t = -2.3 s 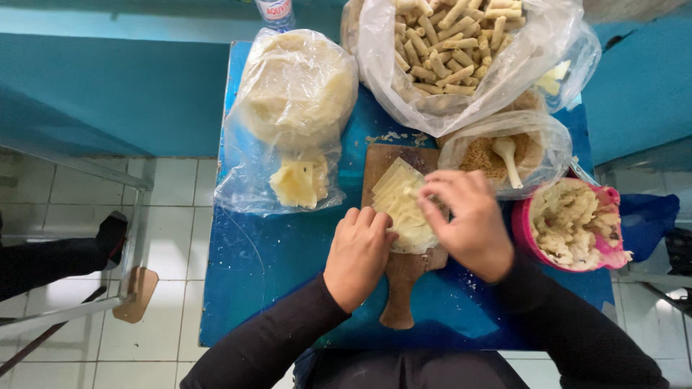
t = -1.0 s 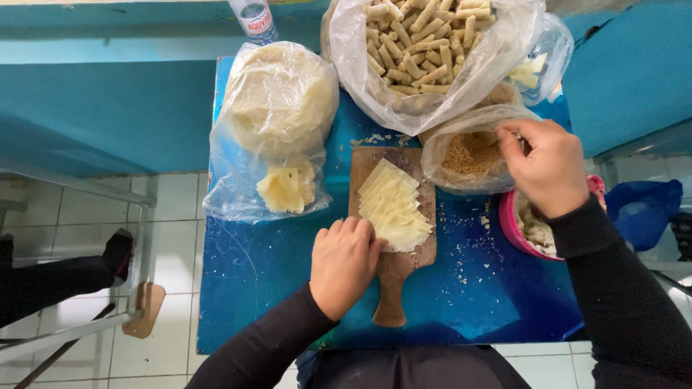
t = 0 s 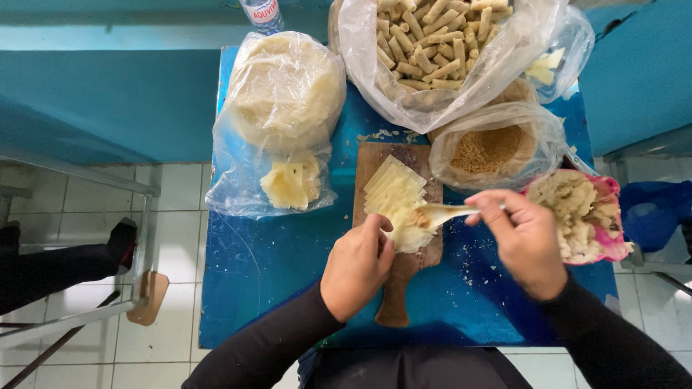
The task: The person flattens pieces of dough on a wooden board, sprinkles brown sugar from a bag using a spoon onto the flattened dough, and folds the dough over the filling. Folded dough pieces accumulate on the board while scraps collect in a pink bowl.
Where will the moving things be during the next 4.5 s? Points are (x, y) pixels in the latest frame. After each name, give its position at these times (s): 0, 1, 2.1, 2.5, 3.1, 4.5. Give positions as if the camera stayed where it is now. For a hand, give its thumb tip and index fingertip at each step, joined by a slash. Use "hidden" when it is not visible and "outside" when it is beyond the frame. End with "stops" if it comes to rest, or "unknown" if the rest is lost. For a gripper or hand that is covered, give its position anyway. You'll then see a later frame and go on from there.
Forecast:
white plastic spoon: (444, 213) (502, 142) (489, 155) stops
left hand: (391, 243)/(386, 228) (397, 244)/(395, 228) (398, 248)/(406, 237) (400, 250)/(401, 241) (391, 237)/(392, 228) (384, 236)/(393, 229)
right hand: (482, 203)/(470, 203) (514, 174)/(518, 157) (425, 247)/(417, 231) (423, 250)/(413, 236) (413, 233)/(421, 222) (414, 228)/(415, 222)

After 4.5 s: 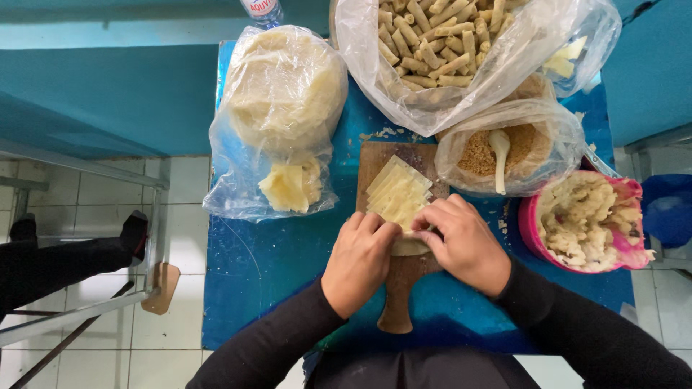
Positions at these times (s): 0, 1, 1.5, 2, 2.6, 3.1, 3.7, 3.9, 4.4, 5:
white plastic spoon: (500, 156) (500, 156) (500, 156) (503, 144) (528, 135) (474, 200) (412, 244) (446, 214) (496, 154) (496, 154)
thin dough wrapper: (408, 234) (395, 220) hidden hidden hidden hidden hidden hidden hidden hidden
left hand: (386, 244)/(395, 236) (385, 243)/(377, 240) (384, 244)/(375, 244) (386, 246)/(377, 244) (388, 243)/(378, 243) (386, 246)/(377, 241) (378, 242)/(371, 241) stops
right hand: (418, 234)/(419, 228) (397, 225)/(396, 212) (485, 120)/(559, 53) (499, 176)/(497, 165) (550, 122)/(546, 125) (510, 190)/(496, 191) (436, 275)/(420, 267) (468, 247)/(457, 243) (432, 238)/(437, 232) (424, 238)/(432, 234)

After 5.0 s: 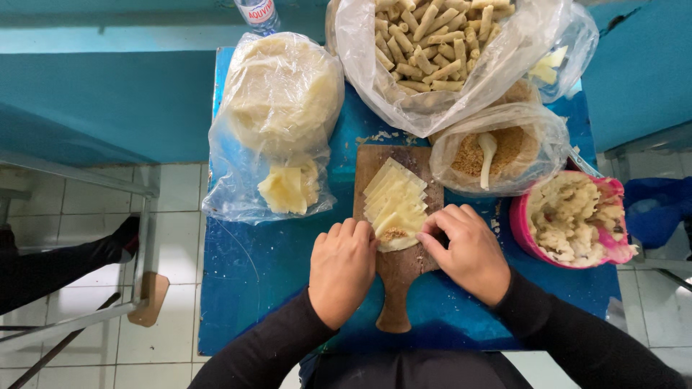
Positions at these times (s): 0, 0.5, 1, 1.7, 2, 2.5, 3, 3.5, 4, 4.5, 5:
thin dough wrapper: (396, 234) (403, 243) (410, 244) (406, 248) (406, 250) (403, 243) (408, 240) (414, 235) (409, 235) (403, 233) (458, 206)
left hand: (377, 241)/(368, 241) (384, 249)/(381, 246) (392, 253)/(403, 237) (393, 264)/(401, 252) (401, 269)/(398, 253) (398, 243)/(392, 241) (400, 251)/(401, 244) (395, 244)/(404, 238) (389, 245)/(400, 235) (389, 236)/(397, 225) (388, 242)/(385, 228)
right hand: (421, 236)/(429, 232) (429, 244)/(427, 233) (421, 251)/(417, 223) (423, 266)/(416, 250) (412, 250)/(415, 243) (412, 242)/(422, 242) (419, 247)/(411, 238) (424, 243)/(413, 231) (420, 239)/(412, 231) (416, 241)/(407, 224) (464, 202)/(469, 190)

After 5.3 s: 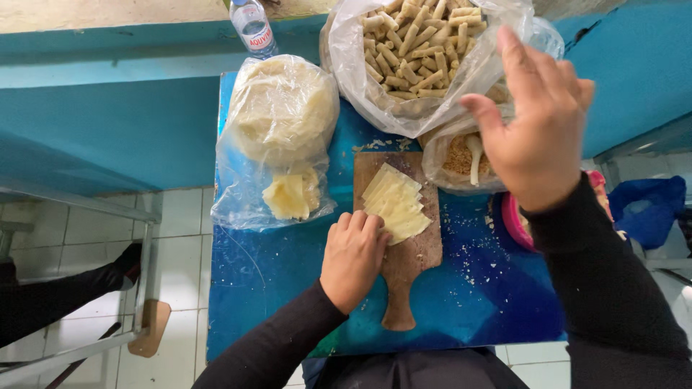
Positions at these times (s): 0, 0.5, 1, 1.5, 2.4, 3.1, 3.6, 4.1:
white plastic spoon: (476, 155) (478, 148) (498, 140) (480, 169) (422, 212) (480, 157) stops
left hand: (387, 237)/(380, 230) (388, 235)/(378, 234) (386, 235)/(376, 235) (379, 235)/(371, 234) (385, 231)/(381, 224) (394, 221)/(397, 204) (397, 228)/(402, 211) (406, 240)/(401, 228)
right hand: (490, 104)/(502, 76) (481, 181)/(470, 171) (516, 125)/(509, 126) (520, 155)/(507, 157) (453, 208)/(448, 203) (463, 196)/(466, 175) (422, 228)/(421, 223) (422, 234)/(413, 221)

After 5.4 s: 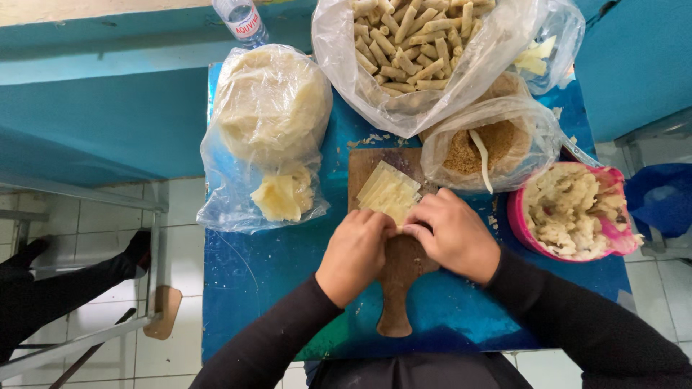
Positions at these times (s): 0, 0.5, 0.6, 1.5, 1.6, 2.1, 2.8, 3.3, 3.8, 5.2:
white plastic spoon: (482, 157) (482, 157) (482, 157) (482, 157) (482, 157) (482, 157) (482, 157) (499, 142) (500, 131) (416, 206)
thin dough wrapper: (399, 229) (396, 226) (396, 224) (384, 218) (382, 216) (397, 224) (478, 245) (492, 247) hidden hidden
left hand: (383, 234)/(389, 230) (382, 235)/(389, 229) (378, 235)/(387, 226) (377, 229)/(380, 206) (376, 228)/(376, 204) (388, 232)/(393, 212) (445, 266)/(451, 241) (484, 251)/(474, 244) (444, 75)/outside (368, 220)/(359, 217)
right hand: (409, 231)/(411, 225) (409, 232)/(403, 223) (408, 225)/(402, 218) (406, 232)/(393, 208) (403, 226)/(389, 201) (408, 232)/(398, 217) (522, 204)/(496, 185) (504, 153)/(506, 141) (516, 130)/(515, 119) (450, 232)/(437, 214)

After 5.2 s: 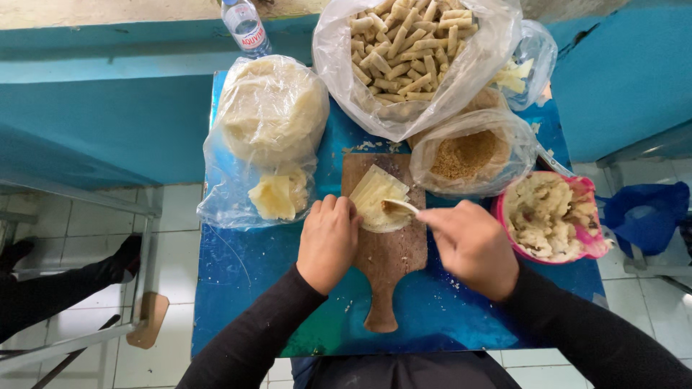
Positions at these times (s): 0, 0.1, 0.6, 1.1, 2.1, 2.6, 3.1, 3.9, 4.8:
white plastic spoon: (404, 206) (399, 216) (485, 144) (466, 152) stops
thin dough wrapper: (384, 214) (384, 214) (382, 216) (383, 215) (381, 216) (380, 208) (379, 206) (377, 191) (376, 179)
left hand: (359, 219)/(351, 215) (359, 219)/(351, 215) (367, 216)/(363, 212) (373, 216)/(375, 206) (372, 227)/(373, 216) (369, 209)/(367, 203) (369, 210)/(369, 205) (360, 206)/(367, 198) (359, 199)/(344, 193)
right hand: (434, 229)/(423, 211) (429, 250)/(409, 229) (491, 170)/(481, 147) (404, 221)/(410, 218) (390, 214)/(391, 210) (389, 209)/(395, 204) (387, 207)/(388, 205) (388, 200)/(384, 193) (377, 183)/(376, 171)

